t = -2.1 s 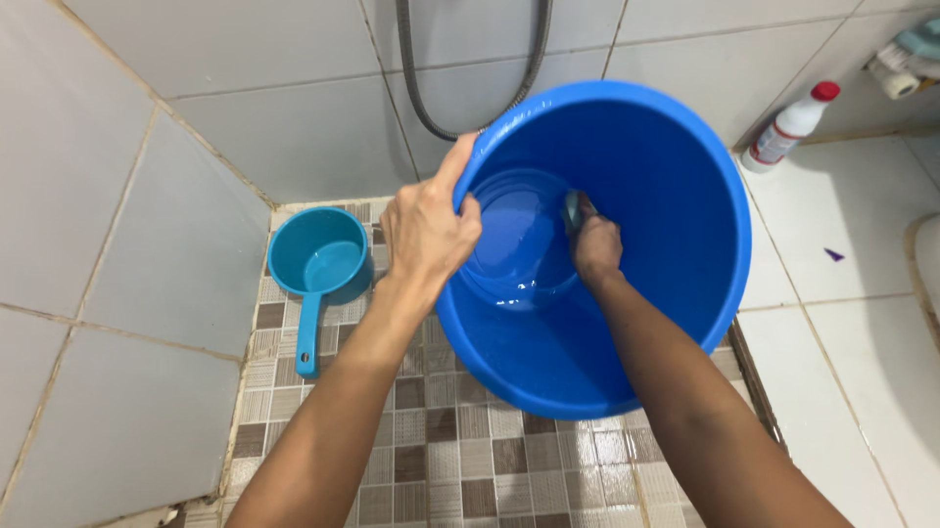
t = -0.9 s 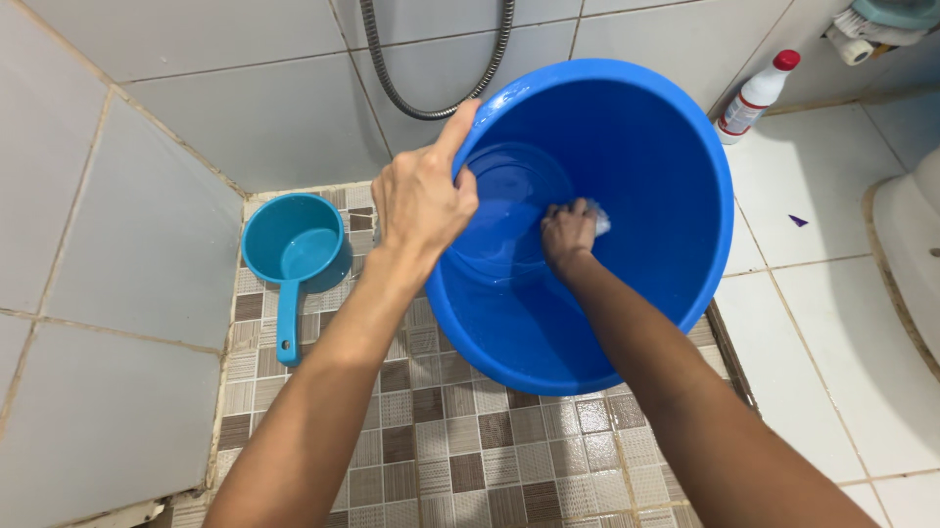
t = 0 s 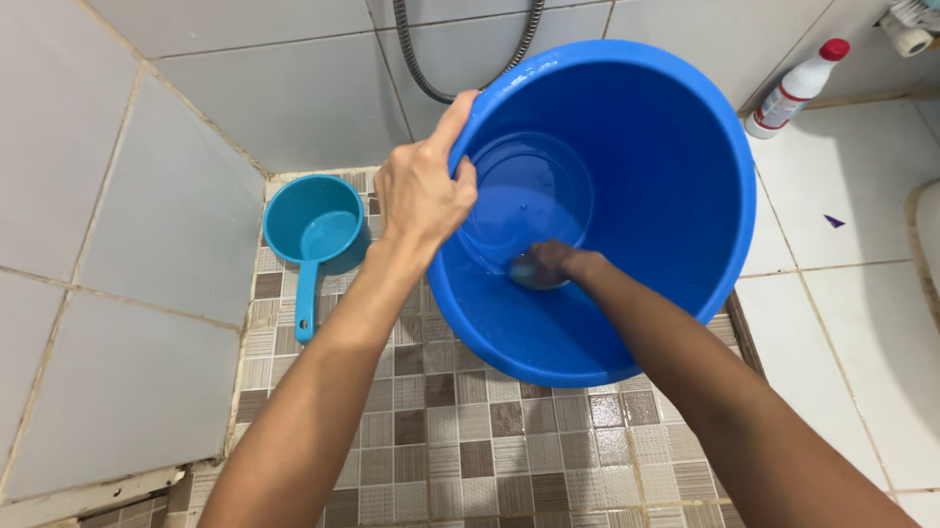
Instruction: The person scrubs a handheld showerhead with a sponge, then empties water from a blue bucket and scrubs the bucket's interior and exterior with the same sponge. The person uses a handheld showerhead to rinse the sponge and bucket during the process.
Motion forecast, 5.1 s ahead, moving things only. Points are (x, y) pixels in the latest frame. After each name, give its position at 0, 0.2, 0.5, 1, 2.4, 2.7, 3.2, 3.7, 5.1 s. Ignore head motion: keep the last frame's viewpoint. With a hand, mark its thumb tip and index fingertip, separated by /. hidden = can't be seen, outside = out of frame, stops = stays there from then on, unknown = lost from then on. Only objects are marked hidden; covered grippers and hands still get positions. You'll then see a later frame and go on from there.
large blue plastic bucket: (592, 213) (596, 217) (587, 213) (589, 205) (588, 210) (590, 206) (587, 211) (588, 221) (576, 224)
pale green scrub brush: (535, 273) (533, 269) (523, 243) (538, 197) (507, 180) (518, 169) (497, 186) (515, 162) (563, 159)
left hand: (461, 161)/(471, 85) (466, 164)/(477, 85) (458, 159)/(466, 79) (455, 156)/(462, 81) (453, 161)/(457, 83) (453, 159)/(458, 83) (454, 162)/(460, 83) (451, 166)/(460, 87) (439, 164)/(448, 93)
right hand: (524, 285)/(517, 270) (534, 275)/(528, 263) (536, 256)/(526, 229) (532, 220)/(540, 189) (503, 200)/(518, 171) (509, 192)/(524, 166) (505, 199)/(512, 165) (512, 183)/(520, 146) (570, 187)/(554, 144)

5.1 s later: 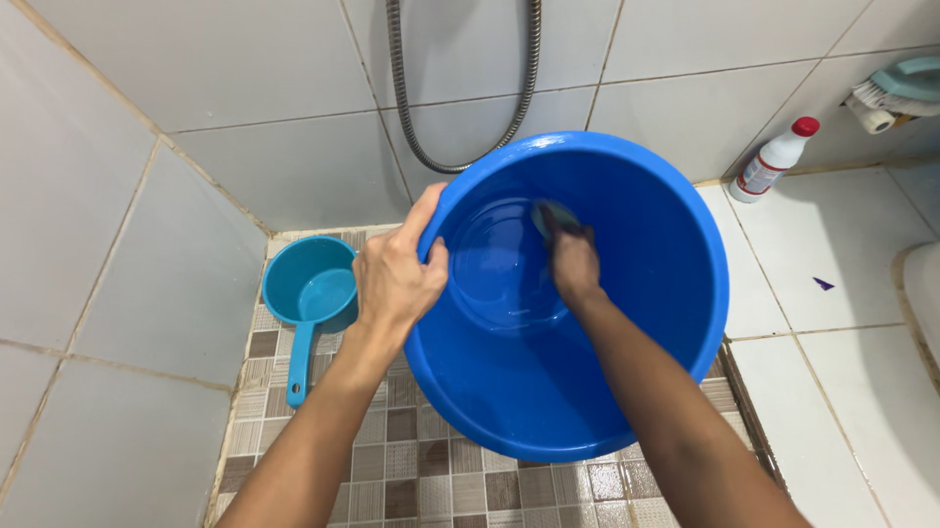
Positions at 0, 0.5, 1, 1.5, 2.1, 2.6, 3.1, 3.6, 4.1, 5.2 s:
large blue plastic bucket: (566, 296) (573, 291) (576, 305) (577, 311) (572, 312) (578, 323) (581, 277) (635, 231) (594, 296) (605, 307)
pale green scrub brush: (555, 221) (562, 313) (560, 323) (504, 347) (478, 337) (490, 346) (568, 295) (558, 295) (551, 320) (518, 330)
left hand: (434, 240)/(442, 177) (443, 243)/(451, 177) (453, 250)/(464, 187) (455, 259)/(466, 194) (467, 249)/(488, 189) (498, 248)/(528, 191) (508, 245)/(466, 154) (538, 264)/(484, 193) (496, 237)/(490, 186) (526, 231)/(539, 175)
right hand: (562, 247)/(546, 208) (533, 313)/(539, 308) (529, 325)/(533, 319) (488, 333)/(493, 339) (472, 327)/(473, 310) (482, 335)/(485, 310) (556, 303)/(555, 282) (553, 294)/(561, 281) (532, 315)/(546, 297) (516, 303)/(511, 303)

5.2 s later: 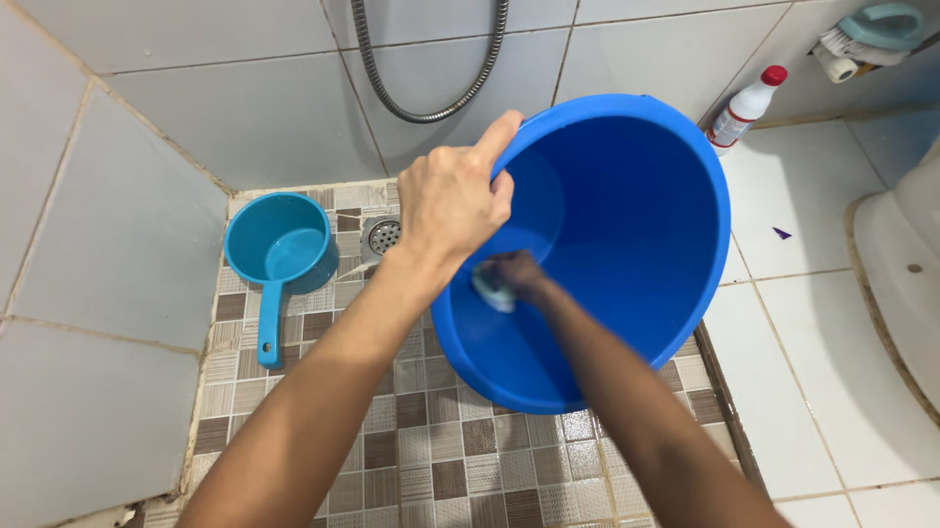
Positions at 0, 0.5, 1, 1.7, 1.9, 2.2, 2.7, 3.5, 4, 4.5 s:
large blue plastic bucket: (582, 252) (584, 260) (581, 268) (550, 248) (571, 212) (574, 245) (577, 269) (559, 246) (564, 249) (563, 261)
pale green scrub brush: (493, 286) (489, 281) (491, 282) (467, 286) (484, 264) (518, 266) (495, 300) (525, 183) (544, 181) (479, 294)
left hand: (502, 174)/(516, 111) (496, 190)/(511, 128) (485, 201)/(504, 142) (451, 169)/(456, 107) (494, 188)/(449, 107) (432, 229)/(415, 166) (491, 175)/(529, 107) (456, 152)/(485, 82) (456, 157)/(487, 87) (460, 163)/(493, 101)
right hand: (491, 259)/(486, 259) (474, 268)/(481, 256) (477, 268)/(478, 251) (464, 261)/(463, 254) (484, 250)/(480, 243) (505, 251)/(518, 239) (485, 287)/(490, 277) (524, 200)/(522, 178) (537, 205)/(528, 184) (465, 277)/(482, 272)

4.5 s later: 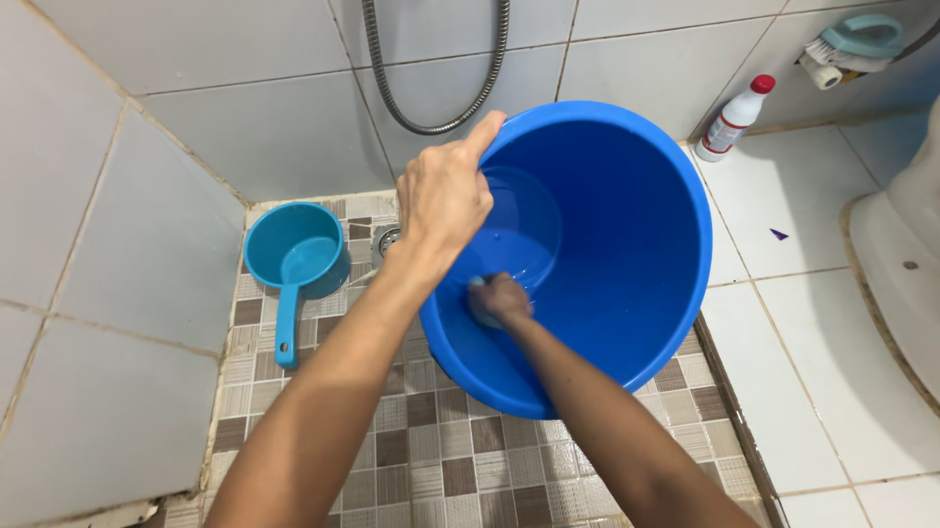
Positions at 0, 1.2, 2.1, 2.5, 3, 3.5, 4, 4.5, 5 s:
large blue plastic bucket: (566, 260) (523, 229) (530, 241) (538, 245) (537, 225) (538, 226) (527, 216) (519, 216) (515, 217)
pale green scrub brush: (488, 301) (491, 300) (497, 314) (451, 293) (447, 217) (446, 215) (456, 156) (585, 129) (581, 149)
left hand: (467, 170)/(497, 114) (394, 214)/(386, 154) (406, 207)/(406, 148) (418, 214)/(420, 156) (411, 175)/(411, 145) (416, 172)/(410, 144) (399, 168)/(393, 136) (385, 176)/(374, 147) (376, 175)/(368, 148)
right hand: (473, 284)/(489, 280) (481, 269)/(486, 281) (493, 289)/(499, 287) (458, 261)/(452, 273) (472, 207)/(450, 212) (474, 177)/(457, 186) (472, 144)/(472, 135) (568, 164)/(544, 141) (563, 189)/(555, 171)

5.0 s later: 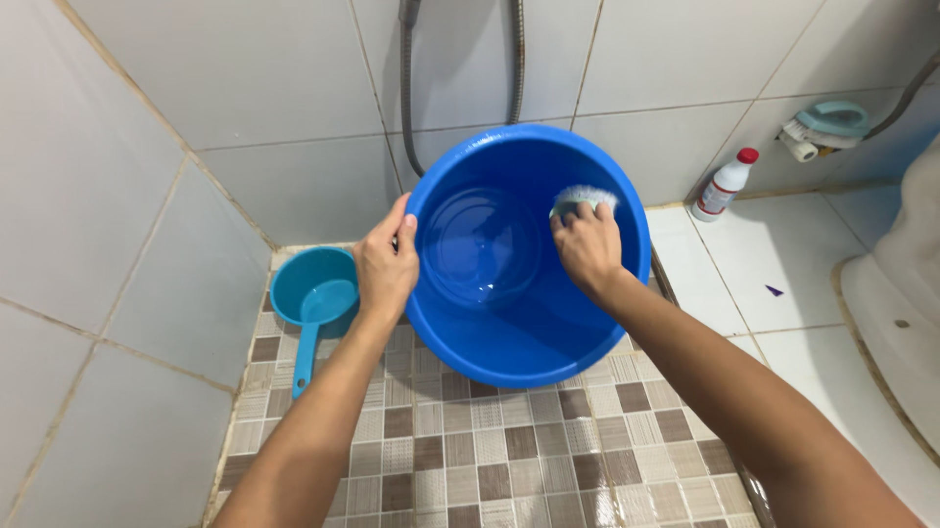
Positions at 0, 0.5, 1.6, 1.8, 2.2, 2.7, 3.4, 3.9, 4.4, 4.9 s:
large blue plastic bucket: (526, 255) (544, 265) (552, 267) (542, 252) (541, 257) (534, 252) (564, 273) (560, 259) (549, 246) (548, 251)
pale green scrub brush: (583, 204) (490, 335) (478, 333) (494, 336) (469, 322) (486, 346) (523, 330) (477, 307) (463, 276) (461, 288)
left hand: (412, 215)/(406, 193) (441, 228)/(433, 196) (453, 235)/(449, 198) (441, 235)/(433, 199) (439, 243)/(433, 205) (428, 242)/(421, 204) (460, 251)/(463, 210) (456, 242)/(456, 198) (454, 223)/(438, 193) (445, 225)/(435, 196)
right hand: (567, 238)/(561, 222) (480, 331)/(490, 317) (472, 312)/(474, 313) (496, 309)/(492, 317) (479, 297)/(470, 310) (485, 317)/(480, 310) (503, 304)/(514, 299) (480, 276)/(473, 284) (480, 262)/(464, 264) (480, 257)/(469, 263)

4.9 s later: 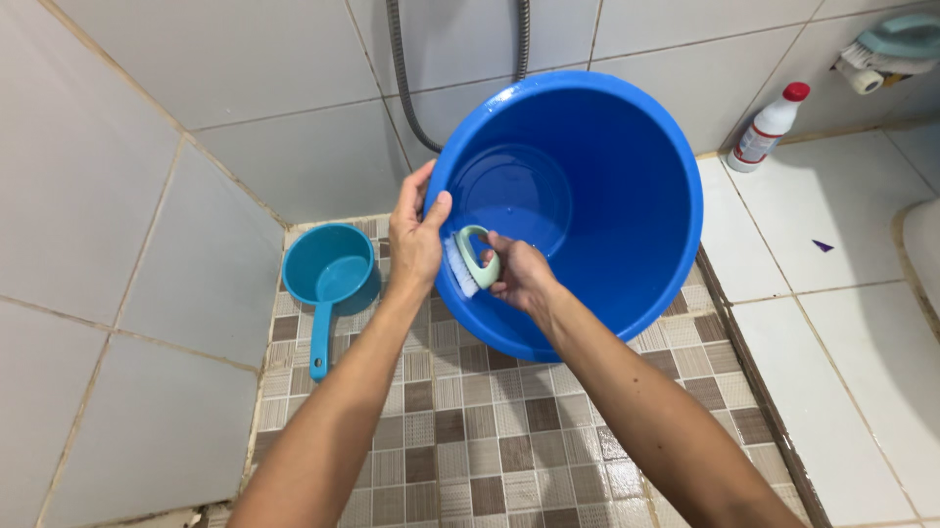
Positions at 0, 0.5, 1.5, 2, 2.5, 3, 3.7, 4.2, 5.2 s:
large blue plastic bucket: (562, 216) (566, 217) (559, 225) (546, 227) (528, 226) (522, 242) (500, 229) (513, 254) (519, 256)
pale green scrub brush: (472, 260) (469, 228) (519, 105) (587, 123) (575, 109) (595, 110) (585, 146) (619, 147) (532, 324)
left hand: (447, 194)/(435, 162) (440, 188)/(439, 160) (446, 198)/(428, 168) (419, 203)/(416, 178) (407, 186)/(403, 149) (409, 180)/(397, 151) (408, 175)/(397, 114) (426, 170)/(407, 167) (433, 178)/(415, 173)
right hand: (490, 225)/(479, 232) (503, 201)/(486, 199) (505, 128)/(521, 83) (589, 116)/(605, 75) (575, 111)/(599, 65) (580, 106)/(603, 66) (589, 140)/(608, 110) (609, 135)/(630, 103) (514, 329)/(516, 309)

